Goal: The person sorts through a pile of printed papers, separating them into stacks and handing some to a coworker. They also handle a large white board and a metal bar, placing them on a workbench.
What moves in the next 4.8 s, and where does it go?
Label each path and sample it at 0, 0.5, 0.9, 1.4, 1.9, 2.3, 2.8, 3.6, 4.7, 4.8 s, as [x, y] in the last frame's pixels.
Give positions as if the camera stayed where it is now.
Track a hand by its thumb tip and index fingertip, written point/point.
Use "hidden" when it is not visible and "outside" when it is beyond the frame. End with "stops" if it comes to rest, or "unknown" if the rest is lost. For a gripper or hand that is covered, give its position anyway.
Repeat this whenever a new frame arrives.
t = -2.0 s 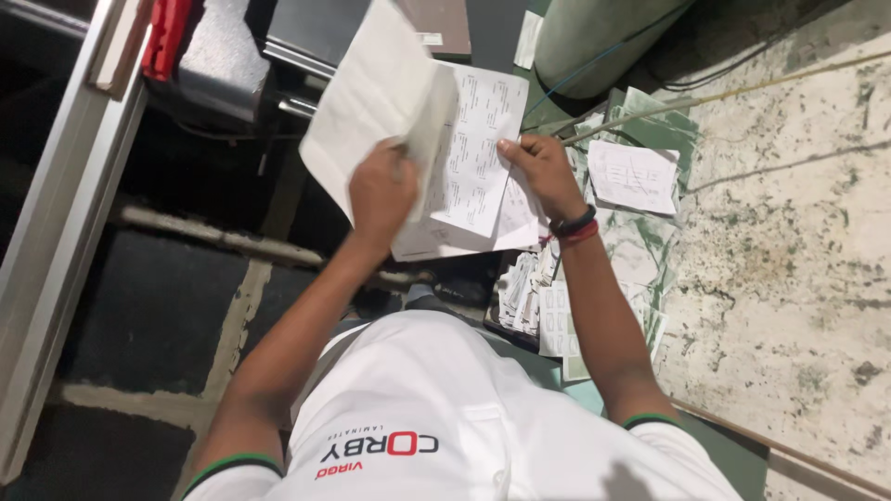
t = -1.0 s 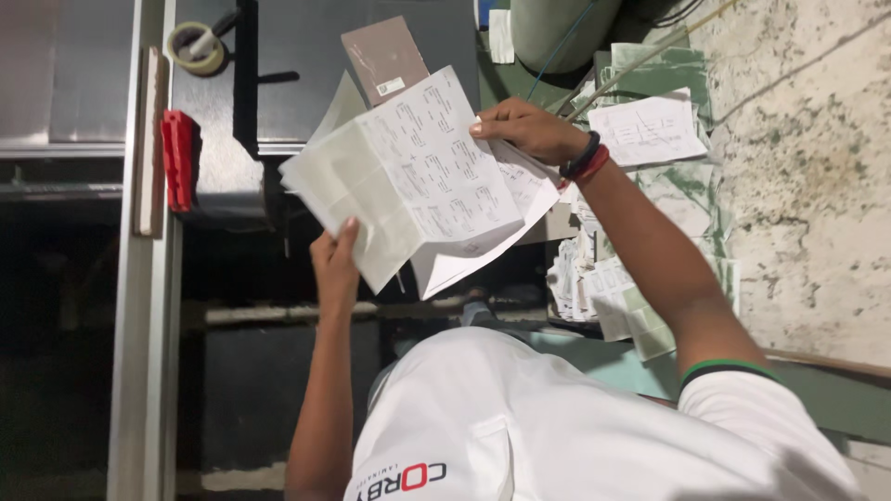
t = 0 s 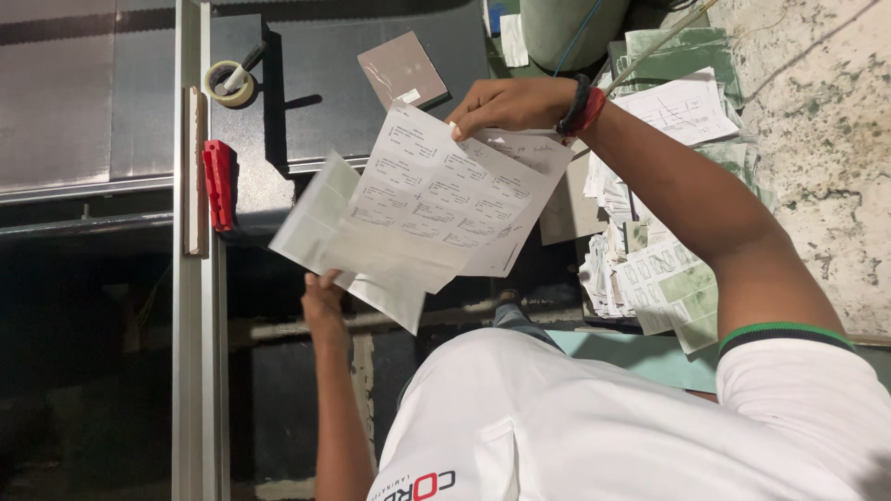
partly peeled label sheet: [425, 203] [425, 236] [429, 253] [406, 244] [349, 275] [350, 274] [360, 265] [392, 210] [515, 73] [499, 82]
empty glossy label backing sheet: [320, 230] [310, 225] [322, 193] [320, 230] [245, 276] [244, 284] [262, 269] [386, 274] [470, 122] [446, 38]
white printed list paper: [526, 209] [521, 260] [524, 275] [503, 225] [469, 201] [460, 281] [448, 293] [508, 189] [598, 116] [579, 105]
left hand: [308, 272]/[342, 262] [302, 240]/[296, 240] [329, 251]/[336, 255] [347, 264]/[350, 267] [291, 305]/[298, 300] [295, 314]/[297, 308] [302, 302]/[305, 299] [337, 216]/[343, 213] [483, 68]/[478, 64] [464, 70]/[456, 67]
right hand: [458, 138]/[452, 144] [443, 158]/[436, 169] [442, 167]/[437, 176] [424, 163]/[432, 165] [467, 172]/[456, 169] [430, 237]/[417, 241] [410, 247]/[395, 230] [536, 175]/[522, 159] [574, 44]/[545, 70] [549, 51]/[534, 53]

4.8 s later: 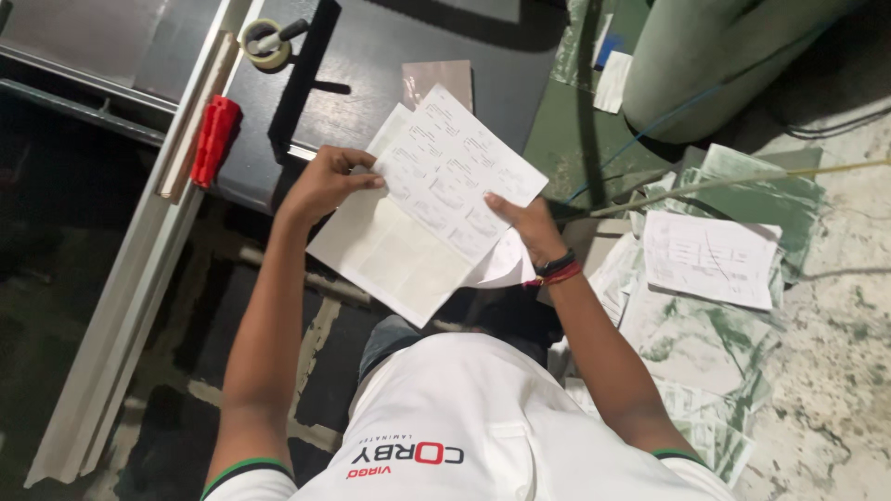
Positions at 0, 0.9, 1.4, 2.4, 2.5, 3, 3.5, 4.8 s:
partly peeled label sheet: [425, 206] [343, 46] [320, 18] [332, 47] [325, 13] [311, 32] [320, 43] [392, 125]
white printed list paper: [501, 264] [428, 53] [387, 39] hidden hidden hidden hidden hidden
green cutting diagram sheets: [696, 438] [696, 438] [696, 438] [696, 438] [696, 438] [696, 438] [696, 438] [612, 438]
left hand: [384, 184]/[383, 174] [306, 53]/[315, 41] [289, 9]/[286, 6] [298, 42]/[286, 6] [292, 23]/[302, 20] [280, 19]/outside [307, 41]/outside outside
right hand: [491, 198]/[488, 185] [426, 39]/[433, 24] outside [366, 58]/[393, 37] [360, 42]/[391, 19] [338, 66]/[381, 58] [332, 110]/[355, 82] [653, 449]/[661, 499]

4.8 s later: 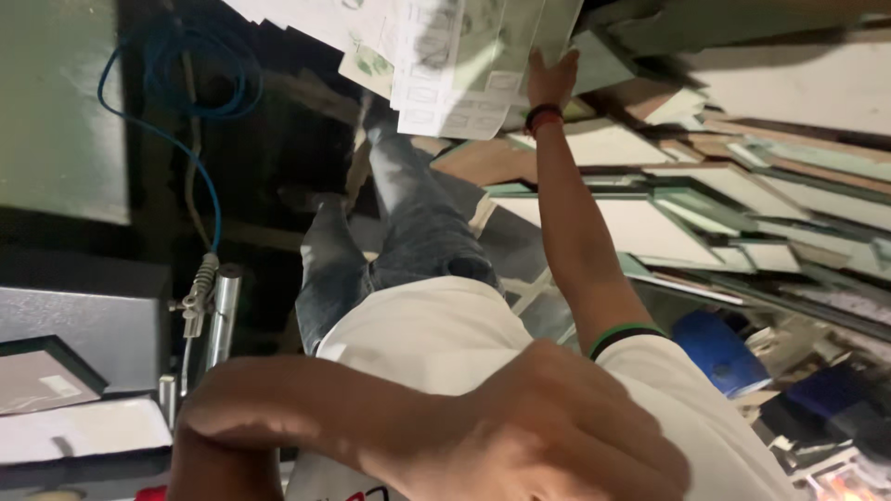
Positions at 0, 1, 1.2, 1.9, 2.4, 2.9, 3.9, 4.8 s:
green cutting diagram sheets: [504, 56] [536, 71] [496, 82] [324, 210] [294, 230] [301, 230] [302, 235] [291, 245]
full white label sheets: [432, 63] [432, 63] [432, 63] [432, 63] [432, 63] [475, 17] outside [481, 11]
left hand: outside/[662, 499] [474, 18]/[482, 19] [418, 38]/[435, 37] [252, 119]/[272, 95] [237, 162]/[240, 152] [235, 162]/[235, 146] [238, 176]/[237, 159] [224, 192]/[225, 178]
right hand: [528, 15]/[595, 13] [541, 87]/[535, 79] [543, 61]/[545, 78] [378, 62]/[382, 53] [345, 146]/[338, 95] [514, 81]/[546, 71] [580, 64]/[589, 50] [495, 71]/[529, 67]

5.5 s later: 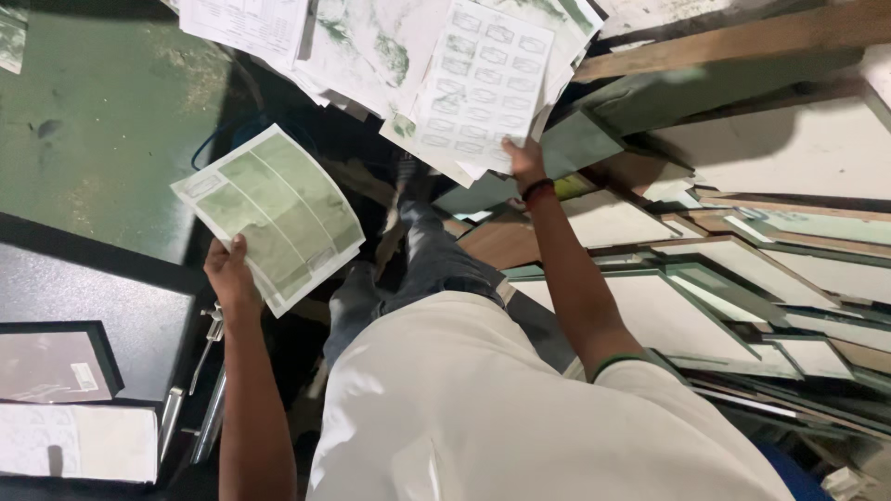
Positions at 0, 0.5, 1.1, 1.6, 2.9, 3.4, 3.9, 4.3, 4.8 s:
green cutting diagram sheets: [271, 216] [172, 287] [144, 472] outside outside outside outside outside outside
full white label sheets: [484, 86] [375, 94] [117, 293] outside outside outside outside stops
left hand: [238, 212]/[239, 201] [126, 315]/[106, 310] outside/[117, 498] outside outside outside outside outside outside
right hand: [491, 113]/[488, 102] [422, 116]/[435, 105] [181, 224]/[177, 203] [30, 281]/[9, 275] outside outside outside stops

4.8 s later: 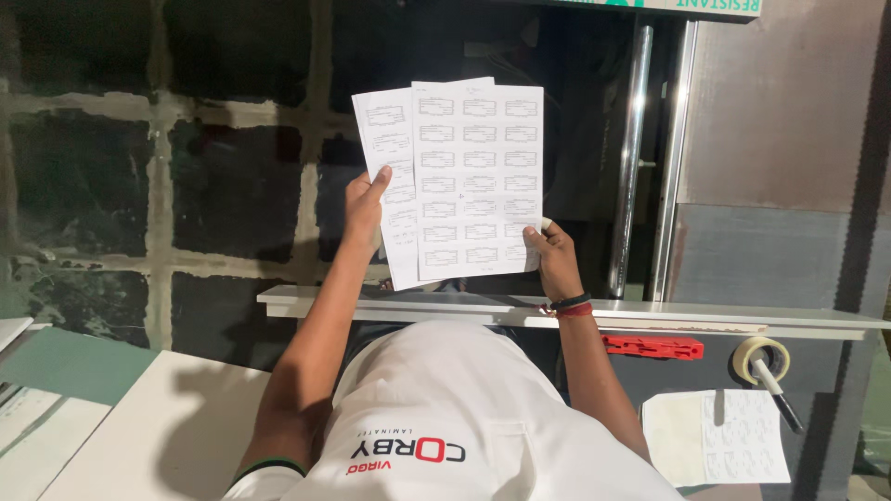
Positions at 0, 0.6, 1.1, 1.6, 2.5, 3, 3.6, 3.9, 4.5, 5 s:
partly peeled label sheet: [713, 437] [713, 437] [713, 437] [713, 437] [785, 477] [563, 190] [535, 45] [498, 34] outside outside
green cutting diagram sheets: [388, 160] [406, 143] [506, 218] [531, 242] [502, 217] [431, 173] [354, 198] [358, 191] [431, 192] hidden
full white label sheets: [479, 181] [480, 187] [440, 191] [466, 216] [432, 208] [359, 215] [298, 262] [306, 258] [361, 246] [397, 238]
left hand: [390, 169]/[404, 169] [406, 161]/[424, 169] [410, 188]/[417, 173] [435, 210]/[438, 196] [399, 202]/[404, 192] [323, 218]/[327, 207] [260, 280]/[265, 260] [268, 277]/[271, 257] [319, 251]/[323, 235] [358, 238]/[366, 227]
right hand: [526, 228]/[520, 221] [515, 240]/[516, 221] [640, 363]/[644, 350] [699, 479]/outside [719, 492]/[729, 498] [617, 201]/[625, 190] [565, 65]/[577, 50] [531, 64]/[543, 47] [425, 229]/[429, 215] [445, 256]/[451, 235]

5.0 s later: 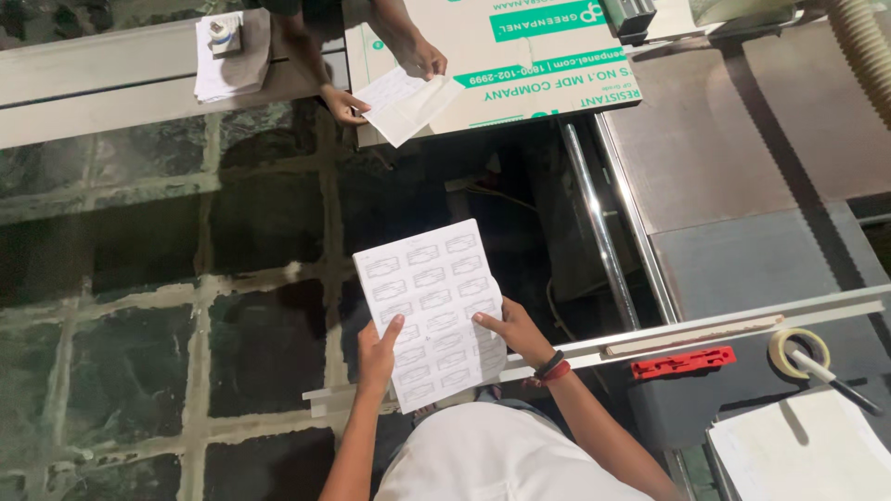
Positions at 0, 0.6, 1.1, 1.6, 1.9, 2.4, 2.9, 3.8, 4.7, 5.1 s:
green cutting diagram sheets: hidden hidden [409, 294] [392, 282] [390, 266] [401, 271] [391, 297] [423, 340] [498, 350] hidden
full white label sheets: [432, 313] [450, 312] [455, 325] [451, 326] [447, 328] [432, 349] [438, 365] [423, 400] [550, 461] outside
left hand: [400, 318]/[404, 312] [421, 312]/[425, 310] [423, 324]/[417, 318] [421, 342]/[403, 330] [409, 348]/[402, 316] [362, 315]/[373, 291] [362, 354]/[372, 326] [357, 395]/[370, 382] [506, 433]/[514, 401] outside
right hand: [475, 316]/[476, 303] [486, 316]/[490, 298] [498, 290]/[501, 268] [499, 295]/[493, 289] [495, 300]/[488, 294] [483, 328]/[480, 318] [492, 350]/[487, 337] [486, 385]/[487, 369] outside/[603, 484] outside

